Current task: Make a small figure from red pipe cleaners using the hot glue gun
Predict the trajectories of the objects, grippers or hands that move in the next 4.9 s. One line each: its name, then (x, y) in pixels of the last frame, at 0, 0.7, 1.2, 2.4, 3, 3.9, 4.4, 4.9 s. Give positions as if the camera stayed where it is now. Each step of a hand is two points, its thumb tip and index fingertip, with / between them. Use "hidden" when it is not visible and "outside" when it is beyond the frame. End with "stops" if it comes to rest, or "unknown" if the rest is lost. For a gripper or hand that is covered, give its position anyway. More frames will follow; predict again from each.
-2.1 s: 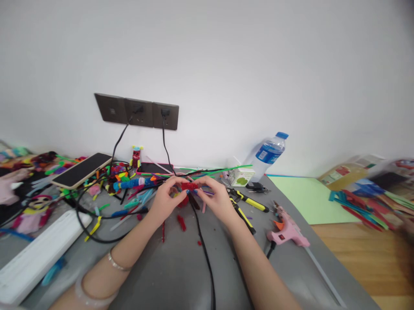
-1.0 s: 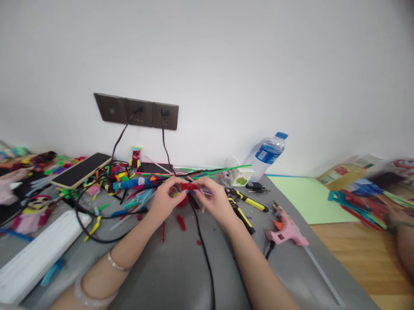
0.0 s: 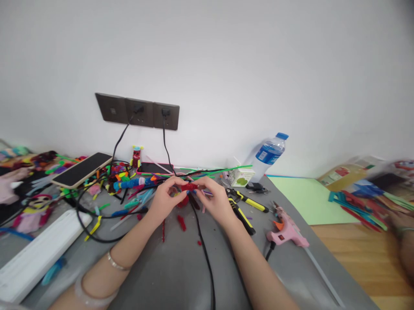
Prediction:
right hand: (198, 189)/(191, 187) (198, 189)/(191, 185) (198, 189)/(191, 185) (198, 188)/(189, 183) (198, 187)/(192, 178) (195, 189)/(190, 182) (194, 190)/(190, 188) (196, 187)/(192, 179)

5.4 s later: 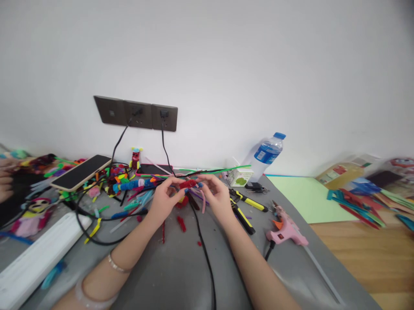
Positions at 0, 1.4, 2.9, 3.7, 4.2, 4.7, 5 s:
red pipe cleaner piece: (188, 184) (176, 175) (185, 182) (190, 185) (189, 188) stops
bunch of black, purple and pink pipe cleaners: (193, 177) (207, 164) (200, 173) stops
left hand: (184, 189)/(183, 184) (175, 179)/(172, 175) (183, 188)/(182, 180) (186, 192)/(186, 187) (186, 193)/(187, 188) (184, 192)/(186, 187) (185, 193)/(184, 191)
right hand: (201, 183)/(197, 177) (231, 173)/(228, 164) (202, 183)/(199, 174) (196, 188)/(192, 180) (195, 189)/(192, 188) stops

